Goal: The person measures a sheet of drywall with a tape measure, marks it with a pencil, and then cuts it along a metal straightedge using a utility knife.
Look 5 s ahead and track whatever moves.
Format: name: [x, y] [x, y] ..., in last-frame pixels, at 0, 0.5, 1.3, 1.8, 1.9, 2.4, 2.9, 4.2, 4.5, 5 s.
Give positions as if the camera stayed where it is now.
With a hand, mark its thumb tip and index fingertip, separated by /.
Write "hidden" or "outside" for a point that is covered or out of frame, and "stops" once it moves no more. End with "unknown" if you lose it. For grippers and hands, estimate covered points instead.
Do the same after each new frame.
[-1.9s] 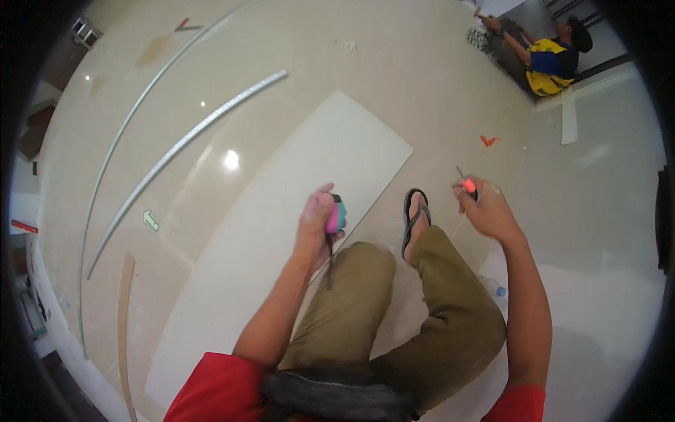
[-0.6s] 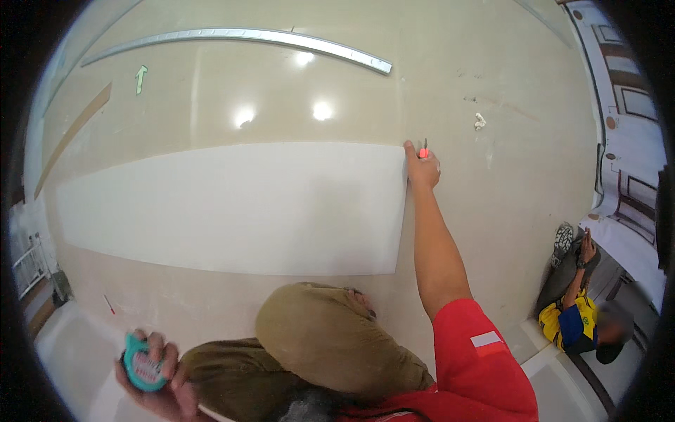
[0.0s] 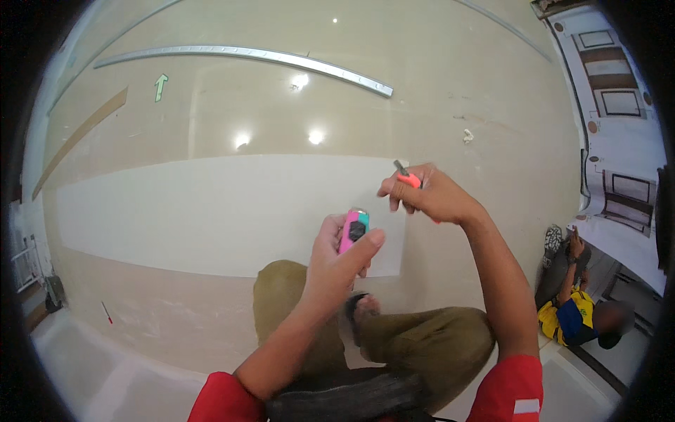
pink and teal tape measure: [355, 229] [382, 197] [320, 242] [365, 285] [370, 286] [381, 259] [385, 253] [384, 246] [384, 236] [385, 240]
red and black utility knife: [412, 183] [413, 152] [323, 168] [407, 146] stops
left hand: [375, 227]/[362, 221] [390, 176]/[381, 183] [332, 215]/[320, 232] [374, 274]/[367, 278] [379, 277]/[369, 279] [390, 255]/[374, 246] [392, 249]/[382, 224] [387, 247]/[381, 216] [388, 236]/[380, 205] [393, 242]/[383, 210]
right hand: [387, 185]/[390, 195] [385, 170]/[390, 174] [304, 188]/[316, 190] [396, 151]/[403, 152] stops

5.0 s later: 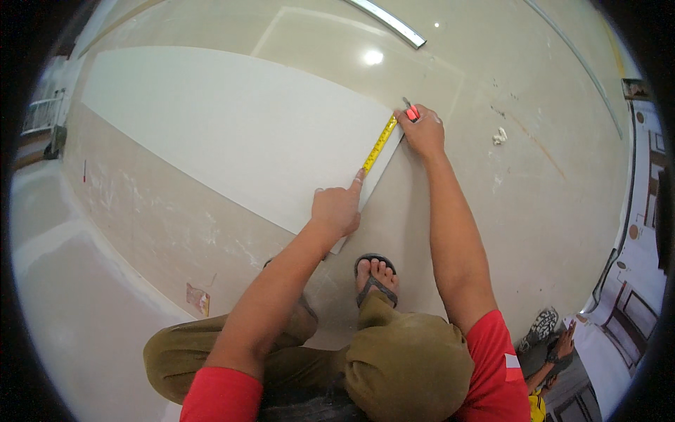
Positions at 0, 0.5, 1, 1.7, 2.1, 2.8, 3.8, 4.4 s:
pink and teal tape measure: [342, 207] [344, 201] [359, 205] [351, 227] [353, 224] [348, 230] [331, 279] [335, 279]
red and black utility knife: [413, 114] [455, 47] [480, 78] [403, 67] [412, 63] [431, 61] [369, 59] [398, 63]
left hand: [350, 213]/[357, 172] [364, 201]/[364, 169] [378, 194]/[381, 160] [360, 209]/[366, 174] [362, 208]/[368, 171] [347, 217]/[357, 182] [334, 269]/[323, 257] [337, 268]/[323, 256]
right hand: [397, 113]/[408, 120] [434, 44]/[442, 44] [465, 62]/[469, 63] [405, 65]/[400, 58] [414, 74]/[411, 58] [408, 53]/[424, 74] [337, 48]/[357, 62] [365, 47]/[382, 61]

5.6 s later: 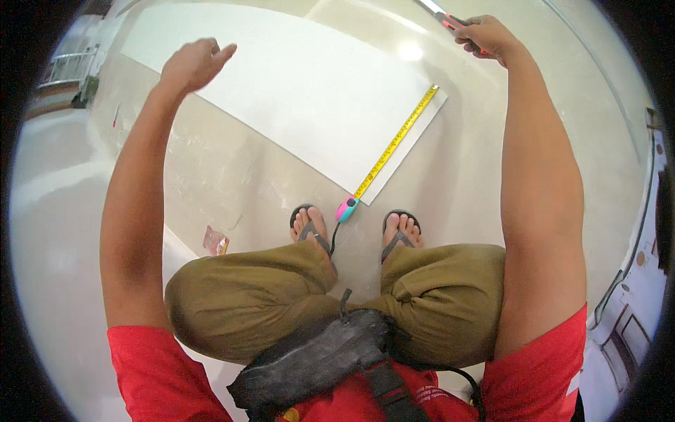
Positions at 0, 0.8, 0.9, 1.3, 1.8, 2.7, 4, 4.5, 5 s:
red and black utility knife: [462, 34] [473, 71] [458, 64] [463, 70] [477, 72] [473, 72] [484, 69] [499, 44] [465, 144]
left hand: [236, 52]/[214, 56] [333, 151]/[323, 145] [323, 150]/[313, 147] [327, 150]/[315, 148] [327, 145]/[318, 140] [323, 144]/[312, 141] [316, 150]/[306, 141] [344, 160]/[341, 143] [405, 138]/[403, 109]
right hand: [457, 30]/[459, 29] [458, 55]/[470, 70] [456, 62]/[463, 67] [464, 69]/[463, 68] [476, 71]/[475, 71] [467, 66]/[471, 72] [458, 52]/[484, 77] [496, 47]/[494, 46] [461, 134]/[466, 153]

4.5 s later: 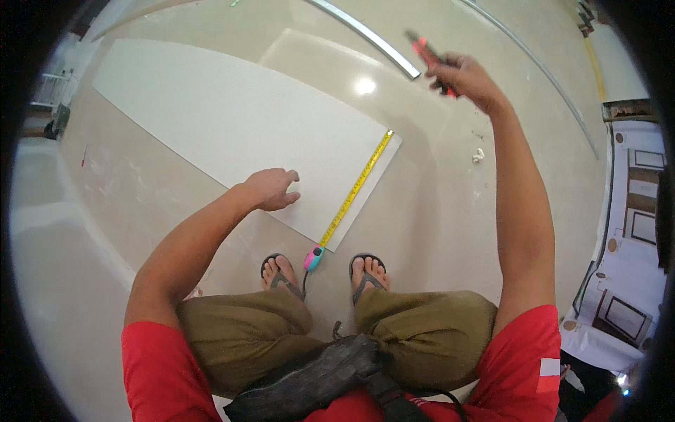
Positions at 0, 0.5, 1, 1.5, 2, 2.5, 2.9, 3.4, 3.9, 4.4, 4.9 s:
red and black utility knife: [435, 65] [412, 169] [407, 175] [403, 178] [399, 175] [400, 175] [399, 175] [400, 175] [399, 176] [393, 175] [405, 171]
left hand: [295, 198]/[292, 182] [353, 171]/[349, 143] [368, 167]/[363, 140] [363, 169]/[370, 150] [364, 170]/[369, 148] unknown
right hand: [431, 69]/[431, 69] [407, 160]/[415, 177] [397, 160]/[402, 178] [391, 164]/[398, 179] [382, 161]/[393, 180] [381, 163]/[393, 178] [381, 164]/[393, 179] [382, 162]/[392, 180] [382, 162]/[393, 181] [381, 166]/[391, 182] [394, 161]/[401, 174]

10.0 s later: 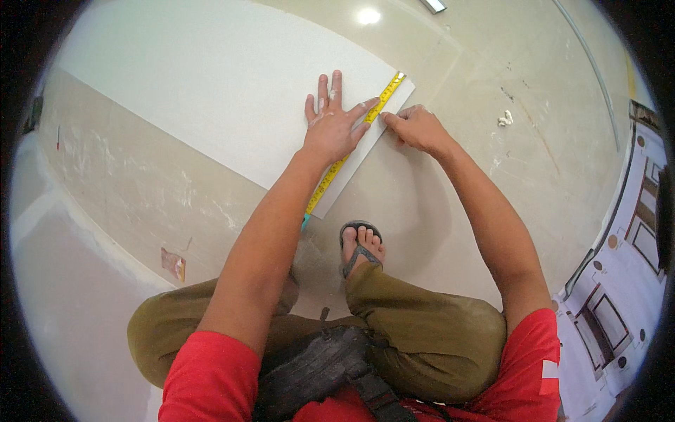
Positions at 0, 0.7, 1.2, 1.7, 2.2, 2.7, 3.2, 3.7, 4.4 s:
pink and teal tape measure: [305, 222] [305, 222] [305, 222] [305, 222] [307, 209] [306, 208] [305, 201] [337, 144] outside
red and black utility knife: [404, 129] [405, 130] [413, 135] [445, 115] [382, 86] [405, 98] [419, 98] [447, 97] [463, 341]
left hand: [366, 124]/[375, 100] [367, 122]/[376, 100] [365, 124]/[375, 99] [355, 136]/[349, 102] [318, 208]/[305, 194] [314, 208]/[307, 194] [330, 185]/[319, 184] [362, 104]/[364, 124] [189, 412]/[195, 418]
right hand: [385, 115]/[398, 137] [388, 117]/[403, 140] [395, 119]/[408, 140] [434, 121]/[446, 112] [377, 100]/[384, 86] [400, 112]/[404, 96] [409, 112]/[418, 97] [418, 76]/[420, 85] [439, 348]/[450, 291]

